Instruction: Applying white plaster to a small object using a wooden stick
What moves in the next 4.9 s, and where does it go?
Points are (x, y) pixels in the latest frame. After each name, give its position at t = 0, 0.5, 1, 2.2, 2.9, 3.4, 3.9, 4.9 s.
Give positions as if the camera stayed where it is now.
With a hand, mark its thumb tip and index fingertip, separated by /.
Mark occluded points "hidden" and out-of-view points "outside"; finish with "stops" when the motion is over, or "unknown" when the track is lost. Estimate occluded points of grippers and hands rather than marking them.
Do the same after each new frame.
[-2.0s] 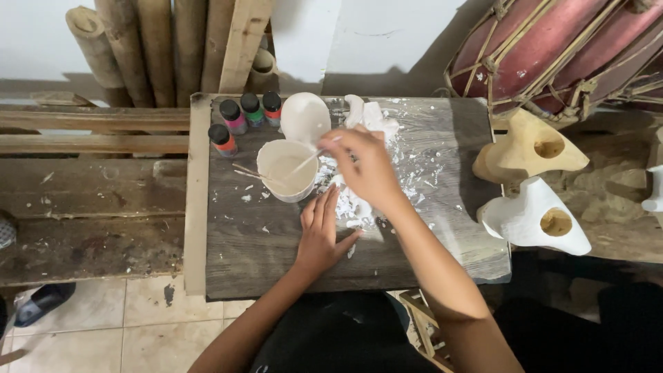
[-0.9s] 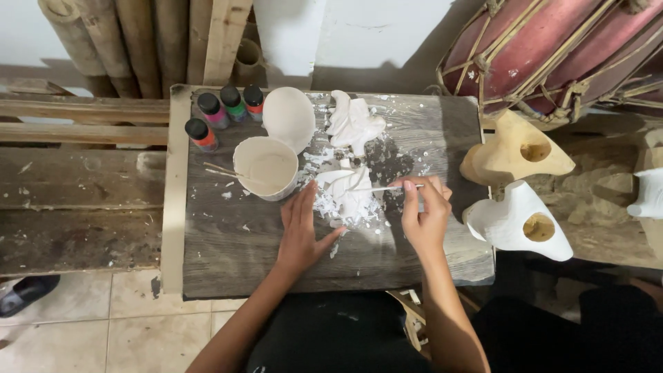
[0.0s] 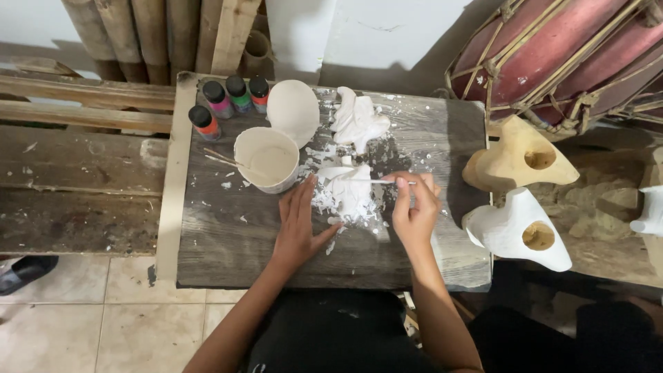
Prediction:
thin plaster-coated applicator stick: (378, 181) (370, 193) (367, 189) (379, 192) (384, 183) (393, 177) (400, 192) (398, 196)
right hand: (402, 177)/(387, 181) (391, 189)/(380, 193) (390, 191)/(379, 193) (401, 192)/(390, 196) (408, 181)/(393, 185) (422, 176)/(406, 178) (427, 192)/(411, 195) (422, 197)/(407, 200)

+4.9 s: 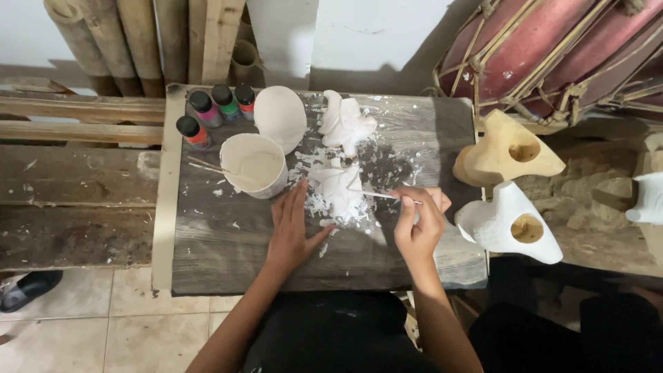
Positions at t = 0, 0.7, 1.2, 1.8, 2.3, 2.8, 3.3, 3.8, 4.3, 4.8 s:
thin plaster-coated applicator stick: (383, 195) (370, 174) (349, 169) (253, 161) (266, 159) (350, 165) (387, 182) (388, 180) (384, 180) (395, 184)
left hand: (337, 226)/(306, 184) (336, 226)/(305, 184) (335, 227)/(306, 185) (333, 235)/(312, 204) (330, 236)/(311, 206) (333, 234)/(310, 190) (336, 230)/(311, 186) (337, 227)/(308, 184) stops
right hand: (407, 195)/(393, 198) (391, 169)/(382, 175) (385, 164)/(364, 170) (249, 159)/(252, 159) (268, 155)/(265, 157) (393, 152)/(372, 160) (423, 176)/(405, 183) (423, 172)/(404, 179) (415, 170)/(398, 177) (424, 172)/(405, 180)

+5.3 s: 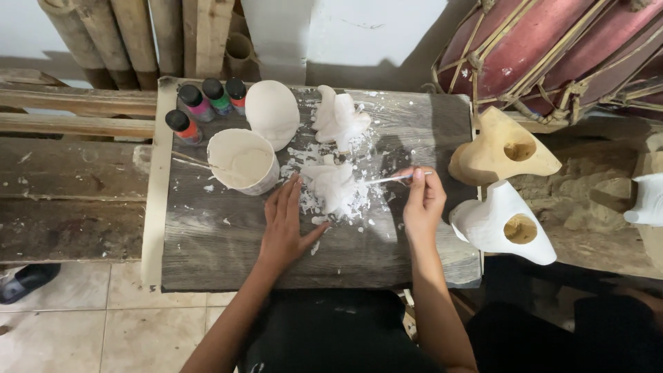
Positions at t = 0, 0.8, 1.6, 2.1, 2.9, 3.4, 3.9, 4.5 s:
thin plaster-coated applicator stick: (394, 178) (391, 166) (392, 163) (396, 162) (241, 158) (263, 147) (384, 166) (390, 169)
left hand: (332, 221)/(301, 180) (341, 214)/(309, 164) (340, 213)/(309, 165) (340, 214)/(310, 165) (336, 220)/(310, 189) (337, 222)/(311, 173) (341, 216)/(309, 167) (340, 214)/(308, 164)
right hand: (421, 169)/(402, 176) (422, 156)/(404, 164) (424, 152)/(407, 161) (431, 153)/(412, 162) (237, 158)/(238, 155) (289, 130)/(280, 131) (423, 154)/(405, 162) (422, 160)/(403, 168)

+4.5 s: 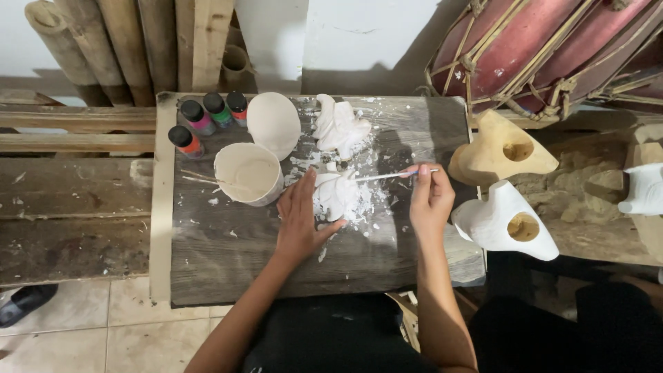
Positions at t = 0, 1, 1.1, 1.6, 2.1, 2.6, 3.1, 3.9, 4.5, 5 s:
thin plaster-coated applicator stick: (395, 175) (394, 176) (395, 175) (396, 180) (399, 182) (399, 187) (400, 184) (400, 187) (397, 171) (285, 157)
right hand: (426, 166)/(407, 174) (427, 169)/(411, 176) (430, 168)/(413, 176) (427, 169)/(411, 177) (430, 172)/(413, 180) (426, 176)/(408, 185) (429, 174)/(412, 182) (425, 174)/(409, 184) (428, 159)/(412, 167) (300, 141)/(292, 148)

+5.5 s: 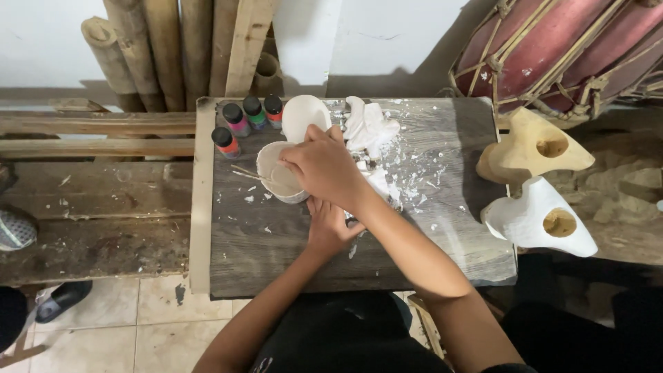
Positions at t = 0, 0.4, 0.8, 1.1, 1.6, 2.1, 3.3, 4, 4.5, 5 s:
thin plaster-coated applicator stick: (287, 165) (318, 158) (395, 163) (398, 166) (394, 164) (398, 168) (398, 167) (405, 163) stops
left hand: (371, 216)/(341, 205) (374, 219)/(337, 173) (372, 228)/(335, 180) (375, 221)/(336, 175) (377, 216)/(336, 172) (374, 215)/(337, 170) stops
right hand: (285, 162)/(288, 164) (338, 138)/(332, 146) (437, 142)/(422, 156) (433, 150)/(418, 159) (428, 152)/(414, 161) (428, 159)/(417, 168) (425, 153)/(411, 164) (443, 150)/(427, 160) (435, 147)/(420, 157) (434, 150)/(419, 159)

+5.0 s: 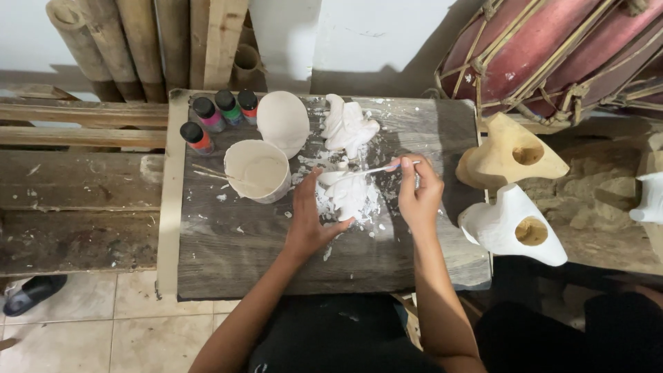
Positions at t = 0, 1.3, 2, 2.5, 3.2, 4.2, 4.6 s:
thin plaster-coated applicator stick: (376, 170) (380, 174) (370, 179) (262, 154) (279, 159) (378, 182) (372, 184)
right hand: (406, 156)/(392, 165) (411, 161)/(395, 172) (390, 166)/(376, 177) (262, 152)/(255, 149) (301, 141)/(292, 147) (407, 171)/(391, 179) (398, 171)/(383, 181)

